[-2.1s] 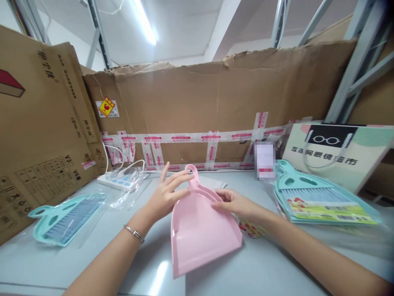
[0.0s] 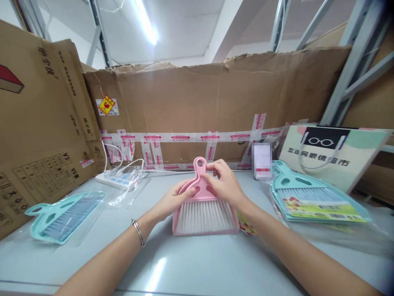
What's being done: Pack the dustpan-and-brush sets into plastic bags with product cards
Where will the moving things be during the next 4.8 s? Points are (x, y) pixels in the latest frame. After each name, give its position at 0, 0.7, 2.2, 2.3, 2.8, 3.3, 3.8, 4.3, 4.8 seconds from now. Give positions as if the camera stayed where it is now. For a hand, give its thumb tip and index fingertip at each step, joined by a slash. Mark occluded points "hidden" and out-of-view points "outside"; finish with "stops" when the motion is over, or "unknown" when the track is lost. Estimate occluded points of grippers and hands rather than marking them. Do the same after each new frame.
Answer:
pink dustpan: (203, 209) (203, 217) (196, 224) (196, 224) (195, 223) (198, 200) (196, 195) (190, 184) (190, 180)
pink brush with white bristles: (203, 203) (203, 209) (193, 215) (194, 215) (194, 214) (198, 194) (196, 190) (189, 180) (189, 174)
yellow-green product card: (246, 225) (246, 225) (246, 225) (246, 225) (246, 225) (246, 225) (241, 218) (232, 184) (189, 186)
left hand: (195, 188)/(199, 179) (196, 190)/(192, 201) (193, 187)/(189, 191) (193, 187)/(188, 191) (192, 185)/(189, 189) (188, 187)/(190, 184) (185, 184)/(187, 183) (176, 174)/(180, 175) (175, 171)/(181, 171)
right hand: (203, 173)/(205, 171) (197, 183)/(198, 187) (192, 188)/(190, 193) (193, 188)/(189, 193) (192, 187)/(188, 190) (220, 178)/(221, 180) (226, 203)/(227, 196) (238, 175)/(243, 175) (203, 177)/(209, 179)

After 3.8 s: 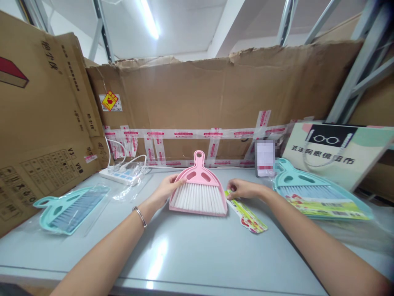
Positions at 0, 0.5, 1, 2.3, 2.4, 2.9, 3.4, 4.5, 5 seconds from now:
pink dustpan: (199, 191) (193, 179) (193, 175) (199, 175) (196, 179) (194, 186) (198, 176) (196, 168) (196, 177)
pink brush with white bristles: (199, 186) (192, 176) (192, 170) (195, 169) (193, 172) (190, 177) (195, 169) (195, 164) (195, 172)
yellow-green product card: (245, 212) (240, 178) (198, 181) (206, 178) (204, 179) (202, 182) (204, 180) (199, 175) (199, 183)
clear plastic bag: (130, 184) (130, 184) (130, 184) (134, 170) (134, 169) (168, 153) (190, 161) (193, 160) (194, 172)
left hand: (189, 179)/(190, 178) (179, 170)/(183, 171) (179, 167)/(184, 167) unknown
right hand: (229, 199)/(229, 192) (242, 171)/(246, 171) (207, 173)/(213, 175) (204, 181)/(203, 177) (202, 184)/(200, 180) (200, 187)/(198, 183) (202, 184)/(202, 179) unknown

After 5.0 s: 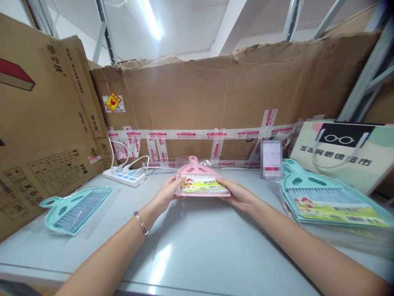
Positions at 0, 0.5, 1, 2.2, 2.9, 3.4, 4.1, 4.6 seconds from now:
pink dustpan: (199, 178) (197, 172) (199, 165) (197, 178) (203, 173) stops
pink brush with white bristles: (198, 173) (197, 168) (198, 160) (196, 175) (201, 170) stops
yellow-green product card: (202, 186) (197, 172) (199, 167) (220, 192) (206, 192) (204, 179) (206, 181) (202, 177)
clear plastic bag: (197, 173) (197, 171) (199, 168) (198, 178) (205, 175) (205, 179) stops
left hand: (189, 179)/(188, 179) (186, 178)/(186, 178) (180, 166)/(175, 161) (212, 207)/(223, 208) (195, 203)/(203, 188) (186, 183)/(192, 187) (193, 186)/(192, 190) (180, 177)/(185, 171)
right hand: (214, 180)/(210, 181) (215, 182)/(214, 177) (216, 174)/(220, 179) (216, 177)/(217, 180) (216, 177)/(220, 181) stops

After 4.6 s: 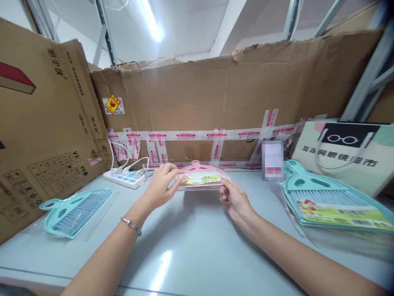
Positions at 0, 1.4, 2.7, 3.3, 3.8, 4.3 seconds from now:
pink dustpan: (202, 176) (191, 165) (190, 175) (193, 181) (191, 182) (185, 178)
pink brush with white bristles: (200, 172) (191, 161) (189, 170) (190, 175) (187, 177) (182, 176)
yellow-green product card: (201, 179) (191, 177) (194, 187) (200, 190) (199, 191) (218, 165)
clear plastic bag: (203, 180) (191, 168) (198, 183) (196, 179) (192, 177) (183, 170)
left hand: (179, 179)/(184, 173) (176, 172)/(172, 172) (180, 174)/(180, 169) (178, 170)/(182, 170) (182, 176)/(180, 176) (173, 171)/(171, 169)
right hand: (218, 177)/(223, 184) (208, 188)/(204, 181) (217, 179)/(218, 193) (212, 182)/(211, 185) (211, 181)/(208, 186) (229, 167)/(227, 171)

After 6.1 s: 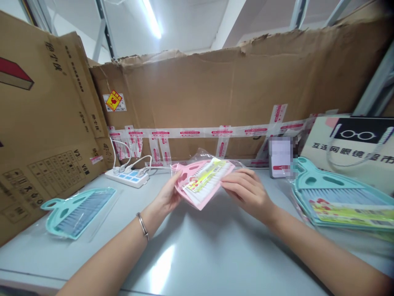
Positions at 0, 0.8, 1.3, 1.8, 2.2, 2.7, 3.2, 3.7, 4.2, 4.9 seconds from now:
pink dustpan: (200, 181) (198, 188) (201, 193) (206, 193) (205, 180) (194, 180) (204, 178) (207, 181) (236, 165) (208, 182)
pink brush with white bristles: (196, 175) (196, 184) (199, 188) (204, 187) (204, 174) (191, 175) (202, 175) (205, 178) (233, 162) (210, 180)
yellow-green product card: (207, 177) (203, 191) (208, 198) (212, 195) (213, 187) (203, 181) (219, 182) (227, 183) (244, 201) (244, 201)
clear plastic bag: (203, 173) (201, 189) (206, 192) (210, 193) (209, 183) (200, 184) (208, 176) (213, 177) (127, 164) (129, 162)
left hand: (186, 169)/(193, 170) (185, 174)/(184, 175) (198, 215)/(192, 218) (192, 206)/(184, 199) (190, 197)/(185, 182) (190, 177)/(184, 184) (197, 180)/(195, 183) (194, 180)/(193, 175) (123, 170)/(106, 160) (189, 175)/(183, 169)
right hand: (227, 186)/(218, 187) (220, 191)/(212, 194) (220, 208)/(217, 212) (224, 201)/(223, 183) (223, 196)/(217, 182) (217, 188)/(214, 169) (220, 180)/(226, 179) (225, 181)/(229, 171) (250, 166)/(252, 162) (229, 172)/(231, 161)

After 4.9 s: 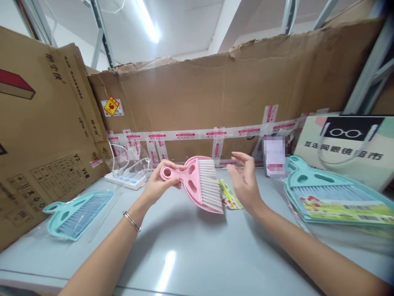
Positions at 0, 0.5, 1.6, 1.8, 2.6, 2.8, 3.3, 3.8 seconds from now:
pink dustpan: (199, 183) (180, 190) (176, 189) (177, 191) (158, 185) stops
pink brush with white bristles: (199, 181) (210, 171) (200, 207) stops
teal dustpan-and-brush set with card: (332, 193) (332, 193) (329, 193) (307, 190) (196, 175) (197, 174) (211, 179) (209, 180)
clear plastic bag: (336, 203) (336, 203) (334, 204) (313, 201) (203, 185) (203, 181) (147, 156) (135, 176)
left hand: (182, 176)/(177, 171) (164, 173)/(157, 171) (173, 180)/(178, 182) (177, 183)/(182, 185) (183, 173)/(179, 174) (183, 172)/(178, 174) (130, 160)/(131, 164) (189, 178)/(187, 163)
right hand: (221, 173)/(222, 161) (209, 169)/(205, 167) (356, 193)/(377, 205) unknown

